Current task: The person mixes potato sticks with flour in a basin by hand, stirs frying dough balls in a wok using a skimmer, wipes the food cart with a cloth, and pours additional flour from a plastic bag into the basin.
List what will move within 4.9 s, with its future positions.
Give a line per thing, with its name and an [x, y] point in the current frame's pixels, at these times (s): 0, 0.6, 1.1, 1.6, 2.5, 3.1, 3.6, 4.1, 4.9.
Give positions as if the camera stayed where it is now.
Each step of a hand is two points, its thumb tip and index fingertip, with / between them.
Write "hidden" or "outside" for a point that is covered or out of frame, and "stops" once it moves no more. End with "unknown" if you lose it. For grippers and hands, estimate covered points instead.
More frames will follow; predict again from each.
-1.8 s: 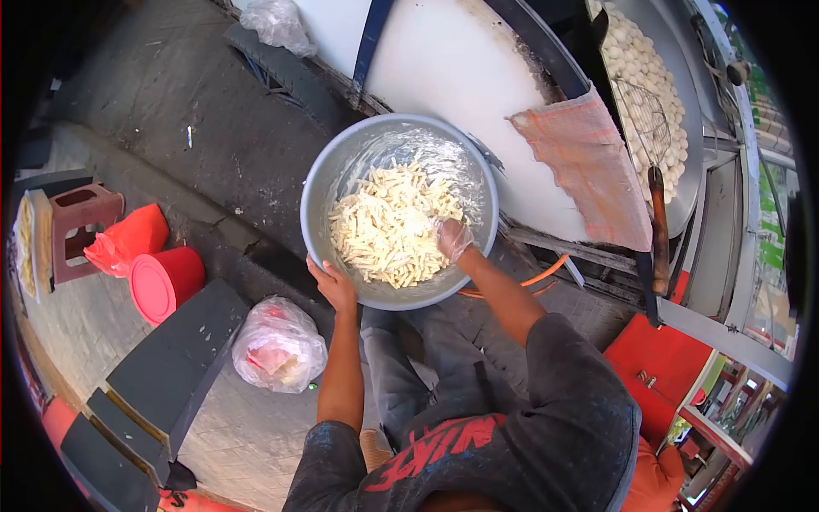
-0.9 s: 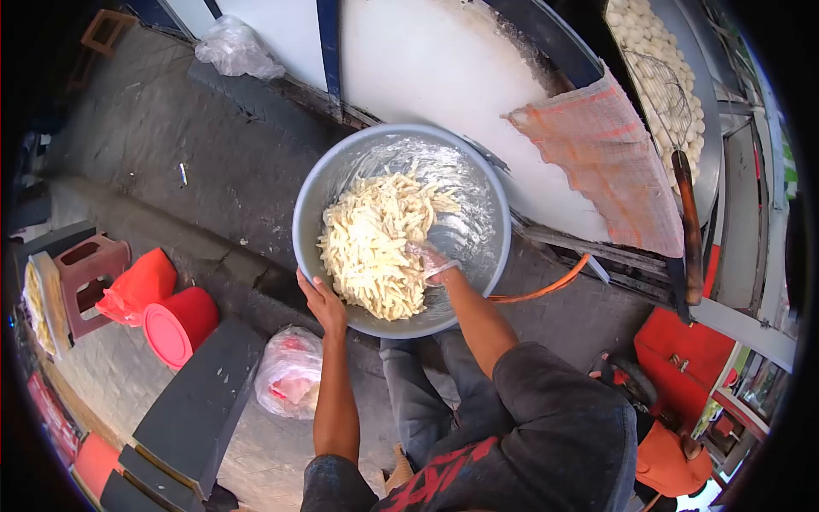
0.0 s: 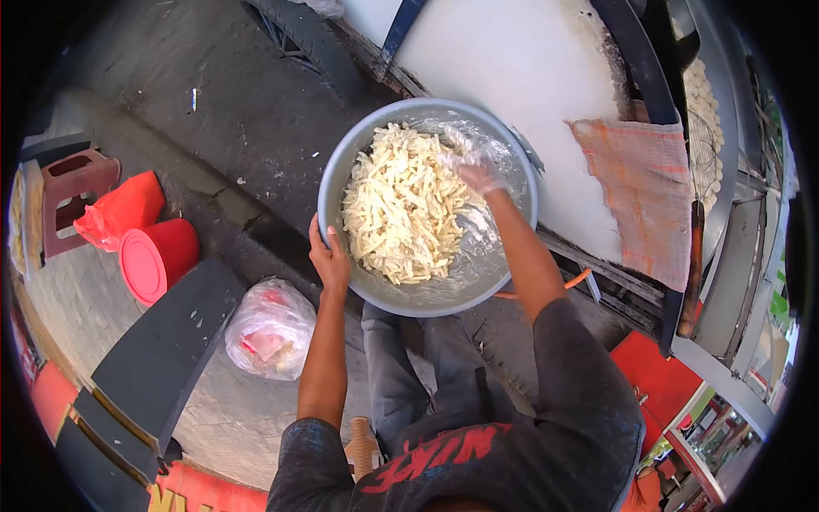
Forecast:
pile of floured potato sticks: [402, 205] [410, 225] [418, 218] [415, 219] [429, 214] stops
left hand: [331, 226]/[320, 214] [328, 225]/[317, 212] [330, 229]/[318, 215] [328, 242]/[308, 232] [312, 401]/[312, 404] [280, 386]/[266, 395] [265, 376]/[259, 378] [267, 373]/[267, 374] [270, 392]/[258, 403]
right hand: [440, 167]/[440, 150] [413, 265]/[404, 228] [390, 248]/[392, 214] [451, 231]/[452, 218] [309, 372]/[303, 363] [268, 368]/[268, 362] [272, 373]/[271, 368] [263, 355]/[261, 345] [281, 363]/[267, 337]

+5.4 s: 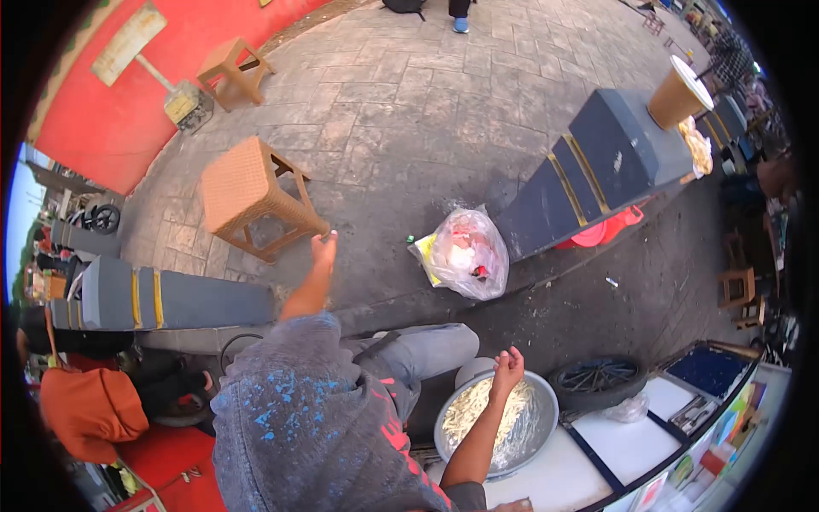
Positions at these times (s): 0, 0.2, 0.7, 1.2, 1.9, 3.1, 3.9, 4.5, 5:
tan woven plastic stool: [260, 198] [260, 198] [250, 187] [213, 150] hidden hidden hidden hidden hidden
left hand: [335, 232]/[318, 234] [262, 216]/[266, 232] [239, 183]/[250, 192] [200, 146]/[207, 157] [347, 228]/[349, 241] [536, 367]/[535, 358] [469, 326]/[460, 321] [540, 420]/[534, 412] [481, 308]/[472, 308]
right hand: [504, 352]/[511, 347] [503, 358]/[510, 353] [427, 315]/[434, 312] [385, 265]/[391, 264] [421, 333]/[429, 334] outside outside outside outside

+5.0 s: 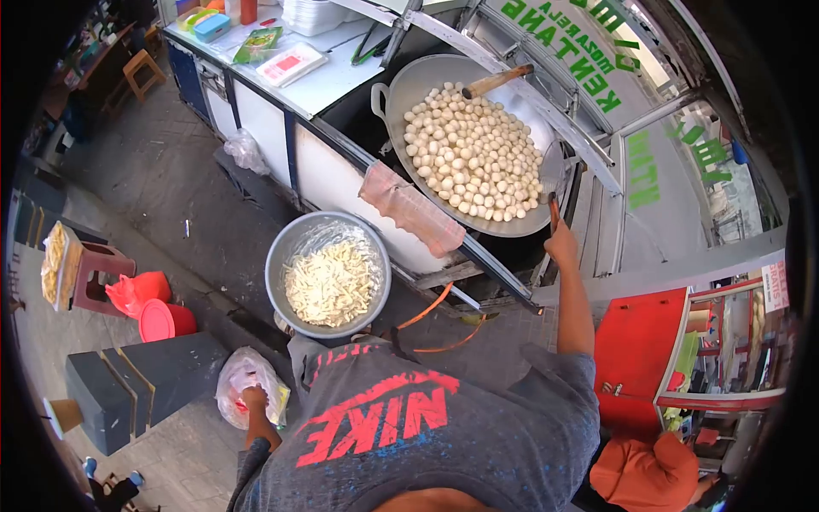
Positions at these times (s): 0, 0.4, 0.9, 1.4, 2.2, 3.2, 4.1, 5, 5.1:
wire skimmer with wooden handle: [552, 200] [459, 154] [463, 158] [555, 196] [470, 136] [484, 167] [504, 192] [459, 136] [462, 136]
batch of white dough balls: [472, 152] [459, 136] [475, 153] [472, 154] [463, 139] [458, 141] [472, 158] [463, 136] [466, 137]
left hand: [257, 381]/[263, 389] [270, 388]/[273, 393] [272, 324]/[274, 327] [271, 347]/[269, 357] [265, 346]/[267, 346] [275, 380]/[280, 385] [281, 335]/[283, 337] [275, 360]/[277, 363] [274, 353]/[276, 357]
right hand: [551, 242]/[560, 223] [445, 168]/[447, 167] [459, 214]/[470, 191] [559, 245]/[567, 221] [468, 173]/[469, 163] [465, 188]/[474, 183] [515, 261]/[524, 229] [454, 156]/[456, 152] [458, 169]/[460, 160]

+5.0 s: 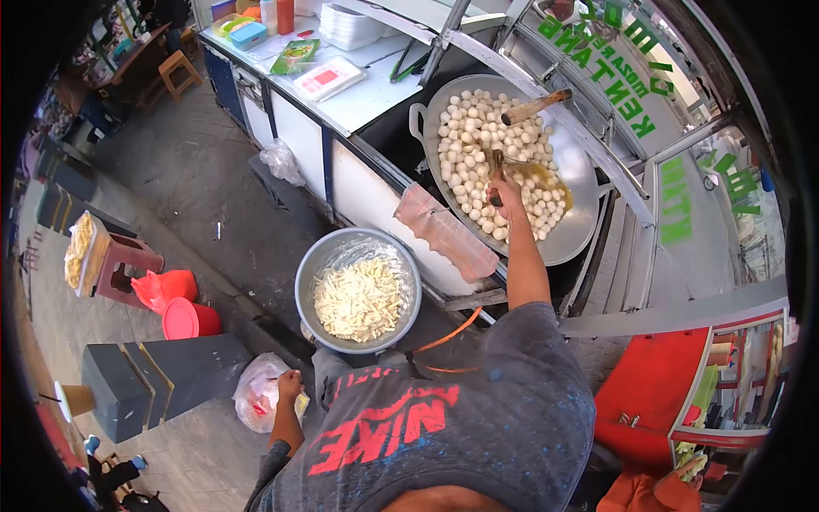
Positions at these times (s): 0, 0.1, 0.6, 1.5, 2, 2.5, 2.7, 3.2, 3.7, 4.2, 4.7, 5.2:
wire skimmer with wooden handle: [496, 161] [499, 162] [548, 223] [496, 157] [517, 217] [570, 225] [521, 191] [503, 176] [587, 228] [525, 190] [503, 179] [591, 239]
batch of white dough balls: [500, 161] [503, 163] [509, 187] [500, 162] [512, 187] [507, 174] [500, 165] [511, 171] [511, 185] [499, 163] [521, 180] [530, 192]
left hand: [298, 370]/[300, 374] [298, 364]/[300, 367] [312, 348]/[309, 358] [299, 365]/[301, 368] [312, 346]/[314, 349] [301, 369]/[303, 379] [299, 379]/[304, 388] [307, 365]/[307, 368] [313, 356]/[309, 362] [300, 385]/[303, 388] [305, 354]/[308, 364] [314, 351]/[312, 352]
right hand: [491, 182]/[494, 177] [495, 196]/[496, 187] [552, 292]/[563, 260] [489, 185]/[490, 178] [528, 289]/[538, 259] [562, 255]/[569, 246] [504, 208]/[508, 207] [497, 229]/[505, 206] [587, 284]/[599, 254] [503, 208]/[516, 204] [497, 231]/[507, 210] [585, 300]/[599, 269]

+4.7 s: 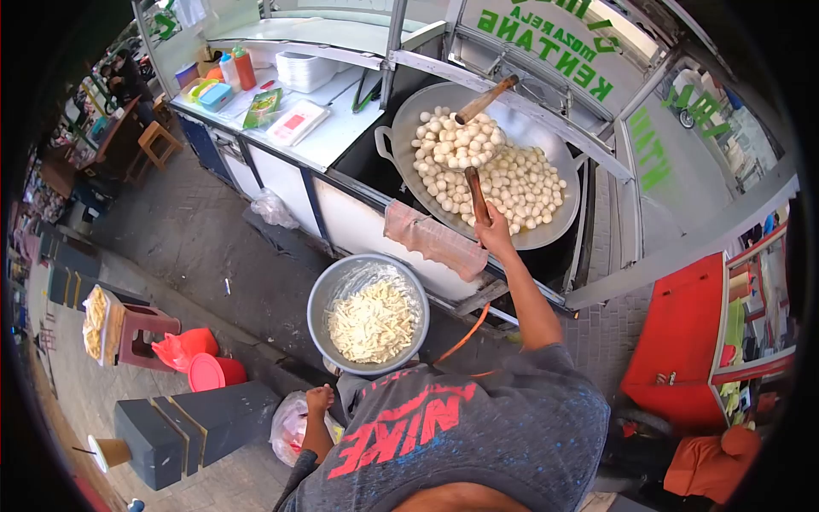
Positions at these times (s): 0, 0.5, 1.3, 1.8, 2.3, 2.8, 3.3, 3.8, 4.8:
wire skimmer with wooden handle: [471, 175] [569, 208] [470, 155] [503, 208] [547, 197] [463, 158] [504, 200] [549, 203] [504, 209]
batch of white dough balls: [486, 170] [498, 179] [482, 159] [492, 173] [478, 169] [472, 161] [483, 180] [476, 172] [483, 178]
left hand: [328, 382]/[332, 390] [335, 377]/[334, 379] [326, 395]/[331, 399] [335, 371]/[338, 381] [330, 399]/[333, 402] [330, 391]/[335, 397] [332, 375]/[338, 385] [330, 396]/[330, 404] [331, 374]/[335, 382]
right hand: [478, 224]/[483, 203] [579, 267]/[584, 234] [462, 180]/[462, 176] [528, 270]/[531, 238] [547, 237]/[554, 221] [458, 184]/[459, 178] [526, 272]/[533, 236] [549, 241]/[555, 226] [527, 279]/[533, 245]

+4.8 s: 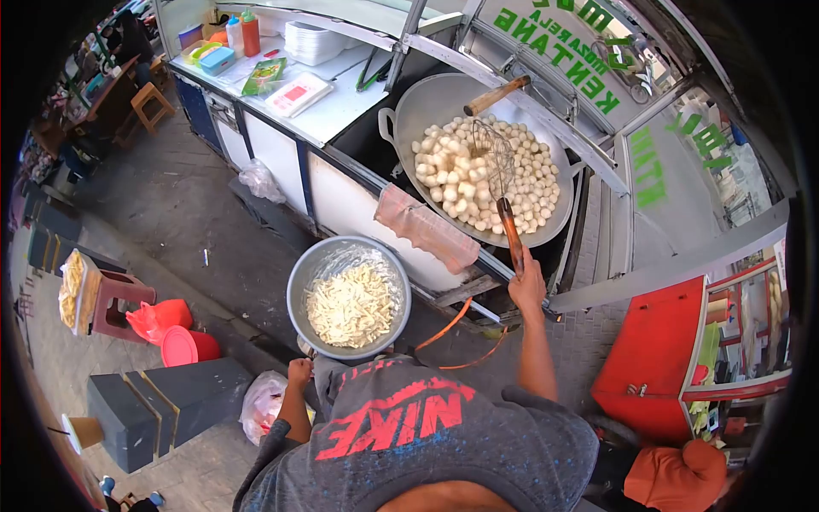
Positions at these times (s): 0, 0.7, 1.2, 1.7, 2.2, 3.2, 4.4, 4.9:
wire skimmer with wooden handle: [503, 206] [488, 181] [480, 168] [556, 218] [552, 206] [481, 189] [441, 169] [441, 169]
batch of white dough balls: [485, 173] [469, 158] [490, 167] [484, 169] [484, 169] [482, 168] [437, 134] [437, 134]
left hand: [308, 357]/[311, 365] [300, 381]/[306, 390] [303, 363]/[307, 369] [316, 361]/[314, 367] [307, 363]/[310, 376] [303, 353]/[310, 366] [213, 259]/[215, 269] [178, 177]/[202, 173]
right hand: [518, 278]/[527, 245] [475, 199]/[479, 198] [486, 217]/[490, 197] [560, 268]/[568, 241] [550, 243]/[559, 228] [493, 255]/[501, 225] [220, 208]/[233, 213] [189, 180]/[195, 175]

